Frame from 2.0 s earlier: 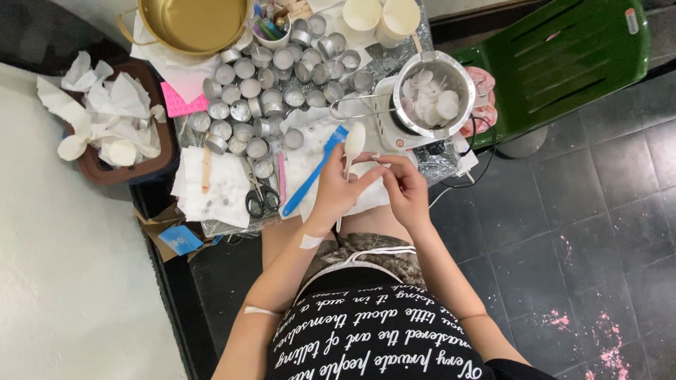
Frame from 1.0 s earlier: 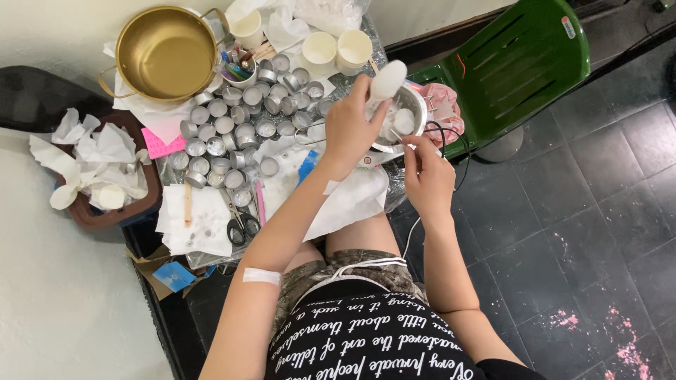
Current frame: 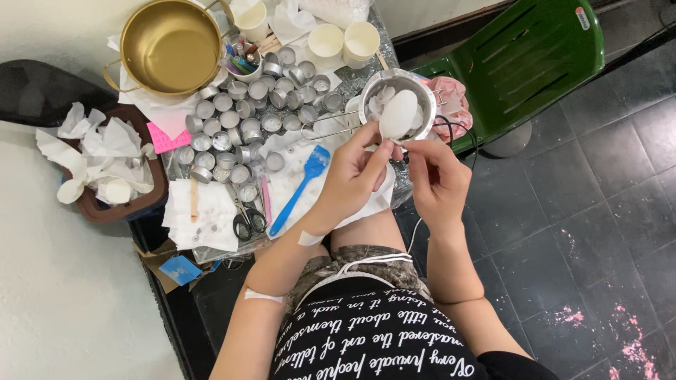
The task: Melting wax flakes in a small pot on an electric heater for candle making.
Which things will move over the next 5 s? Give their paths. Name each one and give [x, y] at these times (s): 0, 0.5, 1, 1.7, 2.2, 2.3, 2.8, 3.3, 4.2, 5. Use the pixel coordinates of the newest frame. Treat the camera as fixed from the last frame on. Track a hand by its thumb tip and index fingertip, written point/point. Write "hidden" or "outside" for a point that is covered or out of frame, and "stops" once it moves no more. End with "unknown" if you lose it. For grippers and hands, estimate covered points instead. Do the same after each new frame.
white plastic spoon: [389, 135] [368, 139] [285, 172] [296, 176] stops
blue silicone spatula: [303, 185] [303, 185] [297, 173] [323, 197] [320, 186] [327, 176] [350, 163] [368, 148] [377, 133] [381, 139]
thin metal pick: [399, 146] [382, 156] hidden hidden [369, 161] [368, 149] [383, 148] [400, 132] [408, 121] [408, 125]
left hand: [389, 146]/[399, 135] [363, 152]/[364, 152] [281, 176]/[277, 166] [310, 185]/[315, 169] [327, 171]/[326, 147] [333, 161]/[334, 134] [370, 152]/[369, 150] [391, 132]/[388, 129] [399, 120]/[395, 126] [396, 122]/[403, 111]
right hand: [413, 152]/[412, 144] [398, 161]/[395, 155] [305, 192]/[299, 186] [328, 208]/[339, 210] [377, 174]/[373, 171] [384, 163]/[382, 152] [399, 159]/[394, 151] [415, 143]/[408, 139] [426, 132]/[421, 131] [418, 131]/[422, 128]

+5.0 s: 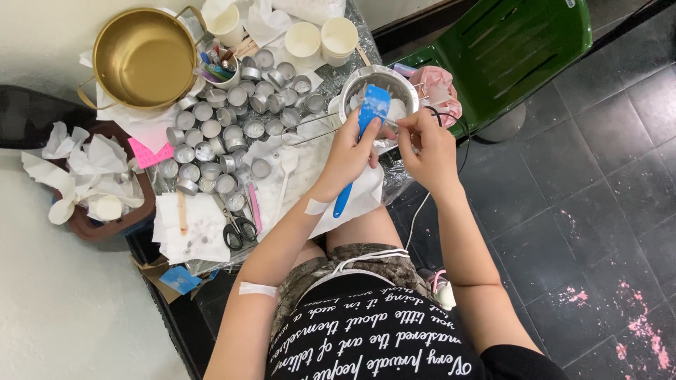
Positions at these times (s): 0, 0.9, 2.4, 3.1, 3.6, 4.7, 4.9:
blue silicone spatula: [361, 139] [360, 137] [365, 120] [369, 121] [360, 127] [384, 119] [384, 120]
thin metal pick: [391, 122] [387, 121] [402, 111] hidden hidden [436, 74] [431, 74]
left hand: [378, 120]/[385, 108] [379, 120]/[378, 111] [380, 113]/[381, 93] [383, 112]/[377, 95] [376, 108]/[380, 104] [372, 104]/[381, 78] [385, 125]/[392, 124]
right hand: [402, 127]/[405, 124] [397, 129]/[399, 130] [388, 110]/[394, 82] [402, 89]/[406, 83] [408, 91]/[409, 82] [417, 83]/[412, 85] [412, 83]/[406, 83]

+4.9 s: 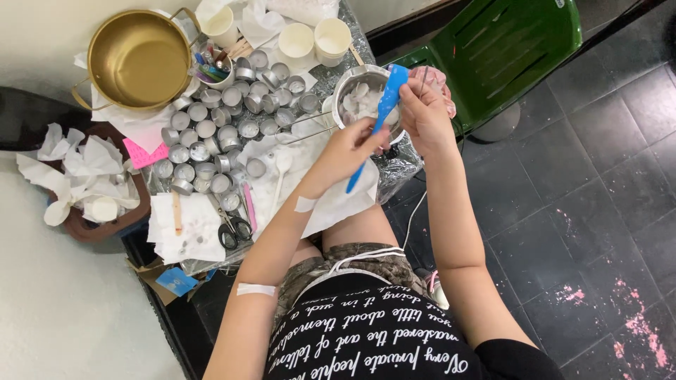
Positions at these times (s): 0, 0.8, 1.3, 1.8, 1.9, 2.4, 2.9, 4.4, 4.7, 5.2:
blue silicone spatula: [378, 125] [339, 124] [348, 128] [350, 133] [350, 133] [343, 127] stops
left hand: [379, 129]/[386, 128] [345, 129]/[341, 116] [351, 132]/[348, 121] [356, 136]/[356, 124] [354, 137]/[356, 124] [346, 131]/[345, 120] [348, 134]/[347, 120] [346, 131]/[342, 121] stops
right hand: [405, 88]/[400, 88] [400, 91]/[399, 86] [399, 82]/[391, 95] [400, 87]/[399, 109] [400, 89]/[398, 111] [392, 100]/[399, 81] [380, 114]/[385, 93] [380, 101]/[384, 84] [388, 96]/[385, 85] [376, 102]/[388, 88]

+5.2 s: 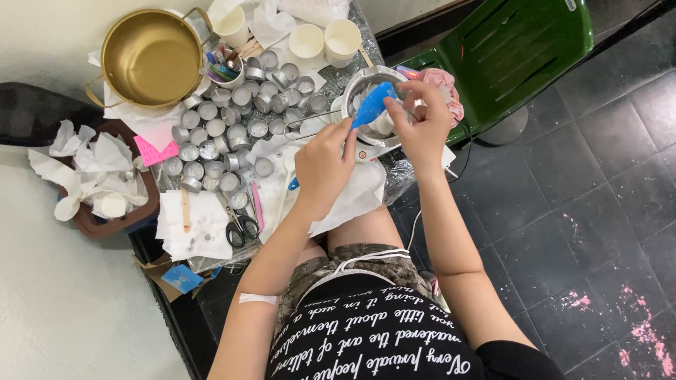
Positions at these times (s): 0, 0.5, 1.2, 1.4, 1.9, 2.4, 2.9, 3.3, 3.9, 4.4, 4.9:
blue silicone spatula: [352, 126] [350, 127] [353, 129] [353, 129] [353, 128] [353, 129] [349, 128] [354, 130] [366, 126] [373, 129] [377, 120]
left hand: [354, 130]/[351, 119] [352, 132]/[349, 120] [355, 133]/[353, 123] [354, 133]/[352, 123] [354, 132]/[352, 122] [354, 134]/[352, 125] [351, 132]/[349, 124] [356, 136]/[354, 125] [368, 130]/[365, 122] [382, 115]/[385, 109] [381, 124]/[378, 119]
right hand: [387, 100]/[399, 87] [402, 95]/[408, 83] [404, 108]/[407, 108] [403, 106]/[407, 105] [399, 117]/[404, 116] [405, 111]/[409, 109] [400, 118]/[403, 115] [402, 112]/[405, 108] [403, 98]/[397, 111] [409, 85]/[400, 98] [411, 85]/[410, 98]

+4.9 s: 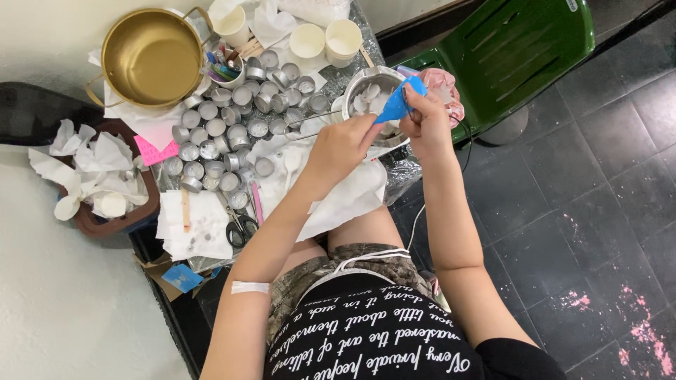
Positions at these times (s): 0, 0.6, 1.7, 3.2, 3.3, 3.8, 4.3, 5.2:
blue silicone spatula: [376, 122] [370, 120] [350, 117] [351, 129] [350, 127] [350, 125] [348, 122] [362, 124]
left hand: [380, 127]/[377, 122] [377, 123]/[369, 122] [354, 114]/[368, 124] [352, 132]/[365, 145] [350, 130]/[364, 141] [350, 129]/[362, 138] [349, 126]/[362, 136] [364, 128]/[365, 144]
right hand: [410, 87]/[409, 100] [400, 92]/[398, 105] [392, 109]/[390, 105] [395, 111]/[382, 99] [397, 109]/[384, 96] [380, 113]/[392, 106] [399, 87]/[406, 89] [393, 90]/[391, 104]

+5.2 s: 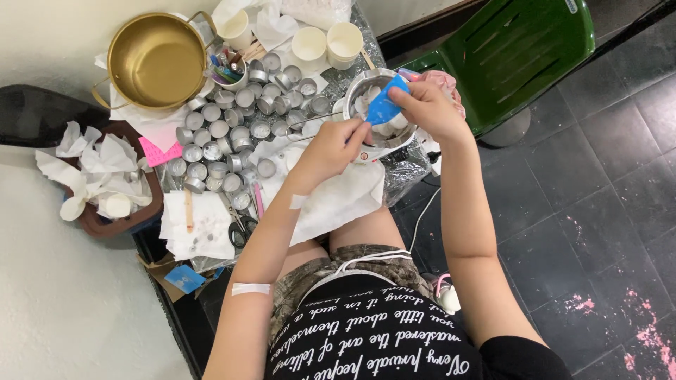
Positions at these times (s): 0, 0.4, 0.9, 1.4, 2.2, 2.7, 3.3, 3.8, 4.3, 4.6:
blue silicone spatula: [365, 123] [367, 125] [366, 123] [359, 118] [360, 113] [361, 119] [363, 123] [355, 129] [349, 131] [355, 129]
thin metal pick: [410, 87] [412, 92] hidden hidden hidden hidden [393, 92] [399, 96] hidden hidden
left hand: [368, 128]/[368, 144] [375, 131]/[361, 136] [376, 130]/[359, 135] [364, 123]/[367, 116] [368, 116]/[372, 115] [365, 113]/[380, 122] [368, 117]/[381, 128] [359, 125]/[371, 135] [353, 129]/[364, 138] [360, 128]/[368, 138]
right hand: [396, 90]/[394, 104] [405, 84]/[406, 106] [402, 89]/[398, 106] [402, 102]/[407, 95] [395, 103]/[395, 98] [397, 108]/[396, 107] [397, 104]/[397, 101] [405, 95]/[407, 93] [405, 97]/[408, 94] [377, 130]/[380, 126]

